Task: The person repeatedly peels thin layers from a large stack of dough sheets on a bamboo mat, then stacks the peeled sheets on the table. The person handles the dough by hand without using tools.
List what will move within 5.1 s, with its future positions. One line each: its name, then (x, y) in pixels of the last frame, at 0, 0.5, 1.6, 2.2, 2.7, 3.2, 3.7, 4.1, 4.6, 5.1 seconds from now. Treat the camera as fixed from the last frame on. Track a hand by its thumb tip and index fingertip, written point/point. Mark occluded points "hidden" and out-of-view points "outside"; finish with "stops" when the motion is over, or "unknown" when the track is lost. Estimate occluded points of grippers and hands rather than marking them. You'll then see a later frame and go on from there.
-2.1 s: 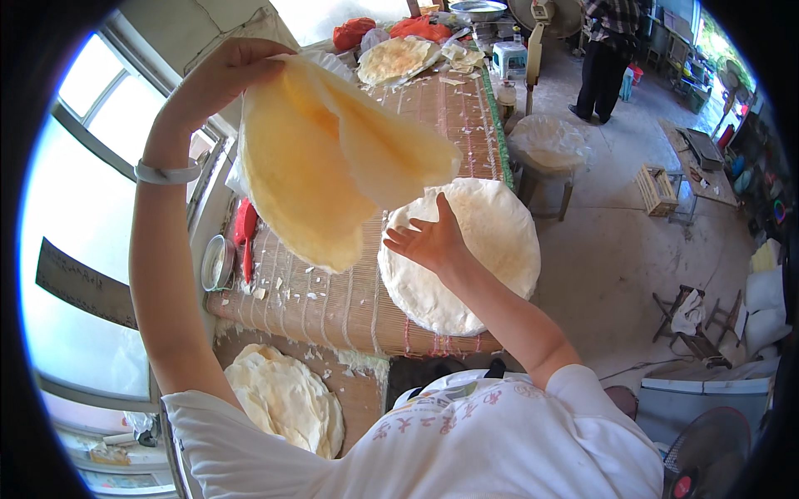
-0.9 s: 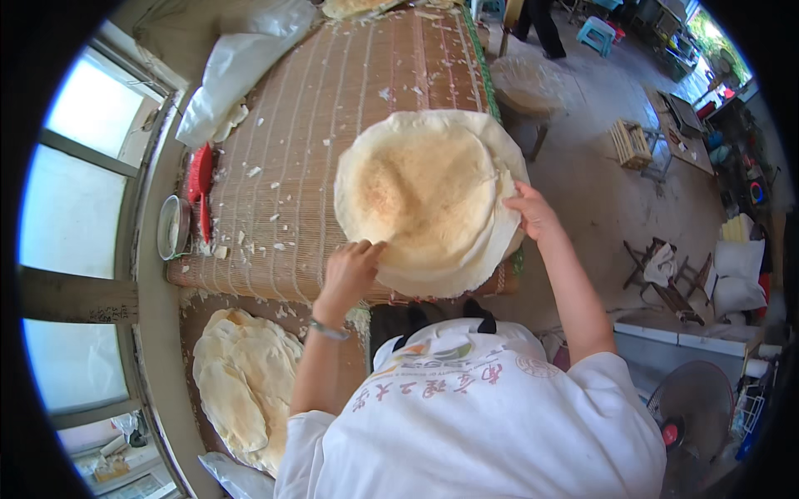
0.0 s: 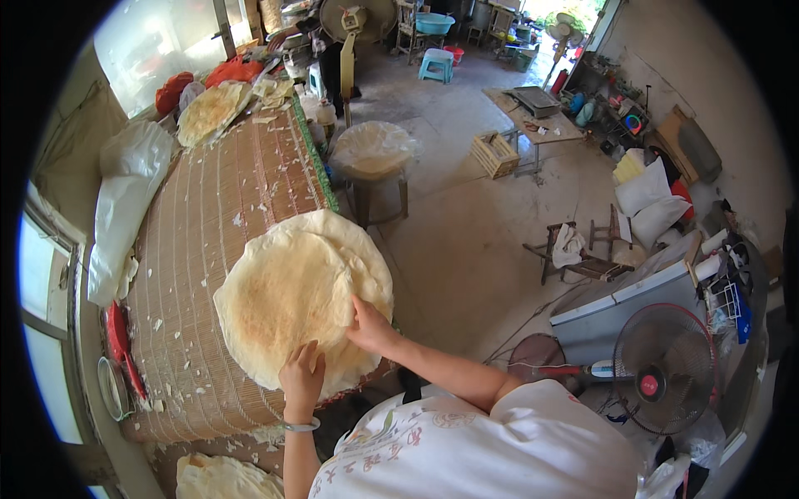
thin round dough sheet: (287, 303) (284, 306) (272, 298) (195, 276) (137, 269) (105, 250) (289, 304) (287, 311) stops
thin round dough sheet: hidden hidden (331, 323) (292, 313) (289, 322) (291, 316) hidden hidden hidden hidden
left hand: (320, 356)/(316, 344) (311, 348)/(310, 345) (287, 326)/(288, 322) (143, 250)/(148, 253) (96, 203)/(100, 199) (97, 216)/(101, 213) (304, 337)/(307, 333) (347, 363)/(333, 342) (331, 351)/(327, 342) (335, 332)/(331, 324)
right hand: (350, 329)/(354, 296) (339, 326)/(334, 304) (348, 326)/(343, 321) (352, 332)/(347, 325) (362, 334)/(357, 324) (362, 333)/(358, 315) (355, 330)/(359, 298) (342, 326)/(347, 301) (347, 318)/(341, 309) (353, 308)/(352, 288)

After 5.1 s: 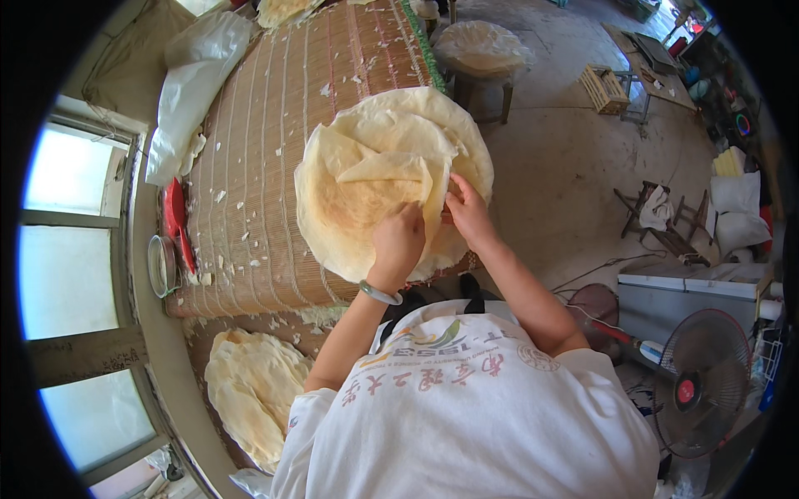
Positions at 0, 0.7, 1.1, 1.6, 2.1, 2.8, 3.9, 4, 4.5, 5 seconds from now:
thin round dough sheet: (372, 190) (370, 190) (368, 189) (369, 191) (367, 192) (364, 192) (97, 198) (75, 242) (220, 415) (377, 466)
thin round dough sheet: hidden hidden hidden hidden (438, 200) (438, 220) (386, 195) stops
left hand: (421, 216)/(418, 207) (427, 210)/(425, 206) (429, 215)/(425, 202) (426, 215)/(428, 199) (403, 205)/(405, 199) (421, 206)/(413, 205) unknown
right hand: (445, 195)/(447, 174) (438, 191)/(436, 186) (434, 196)/(436, 193) (443, 171)/(442, 185) (452, 181)/(453, 188) (432, 207)/(436, 174) (400, 211)/(396, 175) (398, 207)/(393, 177) (237, 364)/(186, 299) (320, 429)/(316, 433)

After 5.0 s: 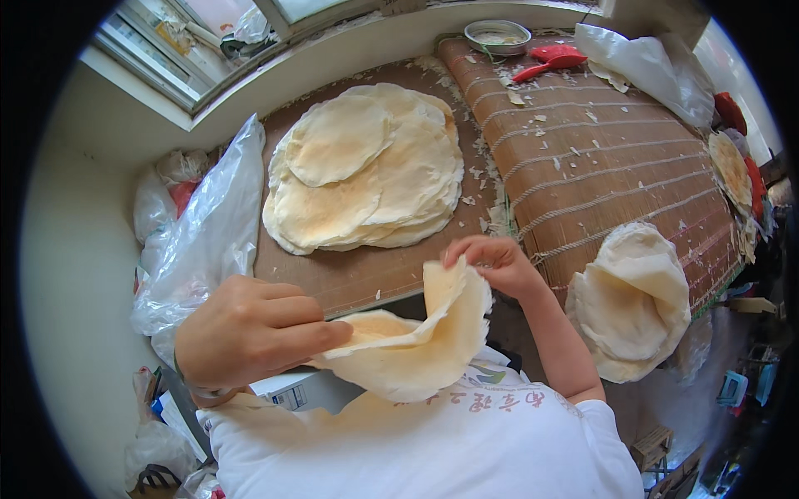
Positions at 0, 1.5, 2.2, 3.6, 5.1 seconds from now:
thin round dough sheet: (412, 343) (401, 145) stops
thin round dough sheet: (630, 299) (630, 299) (626, 295) (650, 302) (720, 281)
left hand: (313, 348)/(339, 332) (494, 252)/(504, 246) (628, 257)/(618, 234) (641, 339)/(659, 312) (571, 174)/(581, 155)
right hand: (469, 275)/(463, 271) (600, 497)/(636, 484) outside (672, 312)/(683, 301) (746, 319)/(752, 310)

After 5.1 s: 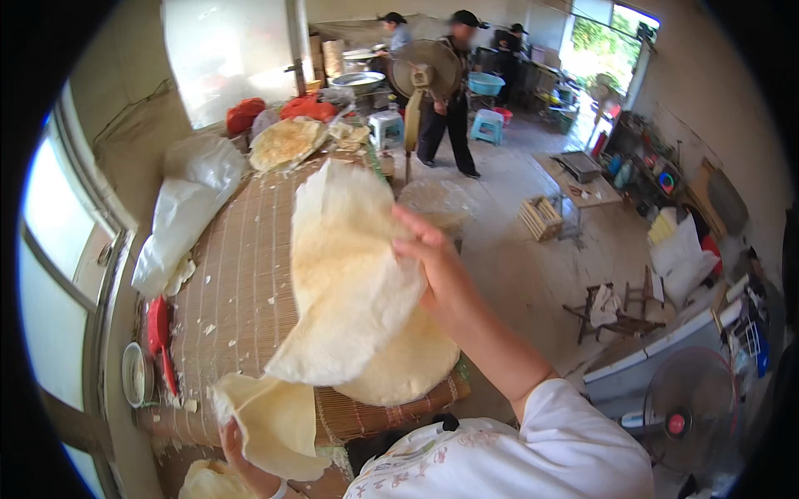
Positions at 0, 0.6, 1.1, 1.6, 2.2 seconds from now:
thin round dough sheet: (350, 274) (403, 342) (435, 330) (438, 342) outside
thin round dough sheet: (272, 424) (239, 360) outside stops
left hand: (252, 436)/(234, 419) (246, 329)/(250, 313) (442, 386)/(448, 358) (425, 413)/(412, 388) outside
right hand: (391, 245)/(388, 210) (449, 343)/(448, 324) (448, 344)/(456, 326) (436, 342)/(424, 332) (270, 415)/(250, 405)

